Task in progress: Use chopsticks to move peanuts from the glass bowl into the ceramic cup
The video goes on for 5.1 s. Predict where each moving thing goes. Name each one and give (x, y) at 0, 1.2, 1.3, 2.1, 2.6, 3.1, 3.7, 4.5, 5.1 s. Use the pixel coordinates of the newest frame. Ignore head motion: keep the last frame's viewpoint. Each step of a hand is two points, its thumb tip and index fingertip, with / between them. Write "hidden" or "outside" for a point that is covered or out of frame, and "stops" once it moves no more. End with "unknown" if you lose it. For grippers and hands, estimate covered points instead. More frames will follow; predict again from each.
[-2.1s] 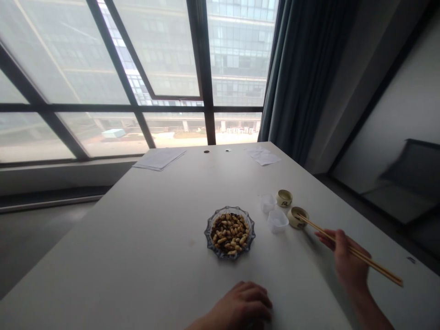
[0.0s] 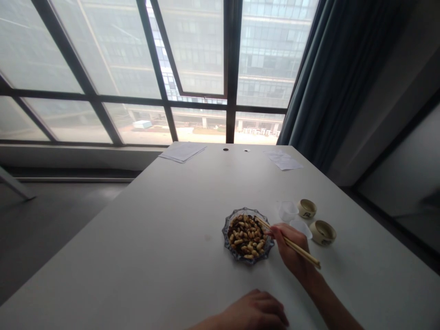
pair of wooden chopsticks: (287, 242) (371, 273) (342, 264) (273, 242) (276, 244) (278, 246) (275, 239) (365, 278) (383, 282)
right hand: (274, 228)/(269, 236) (349, 246)/(337, 245) (323, 241)/(314, 241) (262, 231)/(262, 242) (263, 232)/(263, 241) (265, 234)/(263, 242) (263, 228)/(264, 241) (339, 250)/(331, 250) (353, 250)/(345, 253)

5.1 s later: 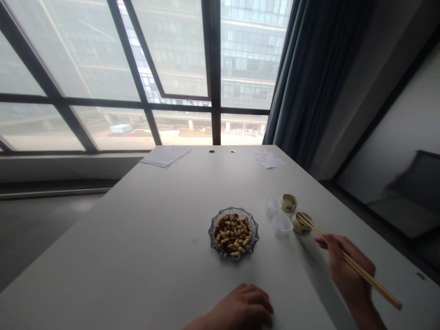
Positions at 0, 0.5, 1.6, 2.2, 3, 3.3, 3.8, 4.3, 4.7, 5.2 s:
pair of wooden chopsticks: (349, 260) (264, 232) (259, 234) (260, 236) (292, 248) (357, 257) (350, 257) (292, 241) (261, 234) (261, 234)
small dark peanut: hidden hidden hidden hidden (255, 209) (298, 206) hidden hidden hidden hidden
right hand: (325, 235)/(319, 239) (252, 223)/(251, 233) (246, 227)/(246, 235) (247, 228)/(245, 234) (278, 233)/(271, 234) (335, 232)/(327, 231) (334, 235)/(327, 239) (276, 231)/(271, 238) (249, 228)/(248, 236) (248, 227)/(247, 237)

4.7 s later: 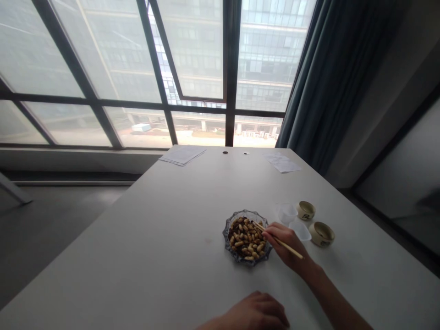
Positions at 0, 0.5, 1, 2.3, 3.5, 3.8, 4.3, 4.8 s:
pair of wooden chopsticks: (278, 240) (277, 240) (289, 245) (386, 287) (274, 234) (276, 232) (274, 233) (348, 243)
right hand: (265, 232)/(263, 240) (264, 232)/(262, 242) (275, 233)/(269, 238) (370, 259)/(356, 257) (262, 222)/(260, 233) (262, 222)/(261, 229) (262, 222)/(260, 233) (325, 221)/(317, 223)

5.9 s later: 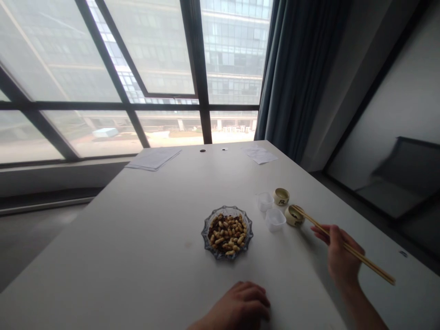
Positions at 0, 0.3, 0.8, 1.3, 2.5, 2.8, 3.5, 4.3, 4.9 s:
pair of wooden chopsticks: (344, 245) (290, 236) (251, 221) (251, 226) (341, 246) (343, 246) (251, 233) stops
left hand: (263, 323)/(270, 325) (265, 326)/(270, 325) (268, 327)/(270, 322) (268, 328)/(270, 321) (265, 325)/(270, 325) (264, 323)/(271, 327) outside/(269, 326) stops
right hand: (329, 224)/(320, 226) (274, 222)/(269, 228) (237, 216)/(238, 226) (239, 218)/(239, 230) (327, 227)/(319, 229) (327, 226)/(320, 227) (236, 230)/(239, 240) stops

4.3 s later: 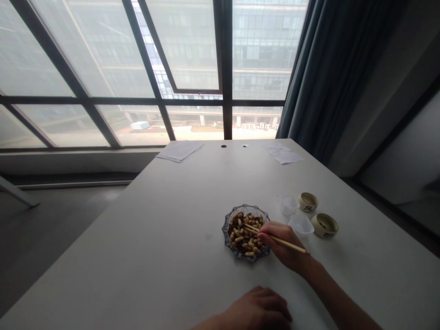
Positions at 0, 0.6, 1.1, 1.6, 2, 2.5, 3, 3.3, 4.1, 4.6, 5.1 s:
pair of wooden chopsticks: (275, 238) (276, 239) (294, 239) (400, 261) (395, 275) (366, 267) (269, 232) (275, 227) (270, 230) (270, 235) (277, 231)
small dark peanut: hidden hidden (249, 216) (331, 213) (322, 222) hidden hidden hidden hidden hidden hidden
right hand: (259, 234)/(260, 242) (261, 233)/(261, 243) (277, 227)/(270, 233) (388, 242)/(374, 241) (373, 248)/(363, 248) (341, 243)/(330, 242) (255, 222)/(256, 239) (259, 217)/(259, 232) (255, 223)/(254, 235) (257, 223)/(256, 239) (264, 219)/(259, 230)

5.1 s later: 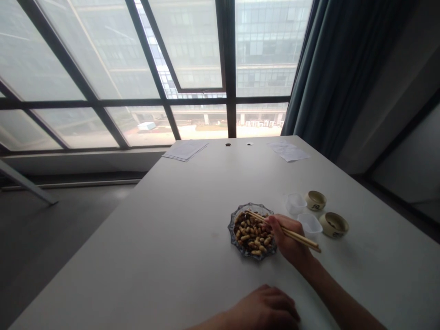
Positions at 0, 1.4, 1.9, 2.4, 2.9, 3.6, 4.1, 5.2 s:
pair of wooden chopsticks: (283, 230) (416, 257) (418, 267) (326, 248) (284, 238) (285, 239) (396, 261) (407, 274)
left hand: outside outside outside outside outside outside outside (287, 328)/outside
right hand: (270, 217)/(265, 229) (383, 229)/(379, 233) (402, 243)/(384, 245) (312, 233)/(300, 237) (269, 236)/(265, 240) (275, 230)/(265, 234) (376, 237)/(354, 231) (393, 254)/(380, 249)

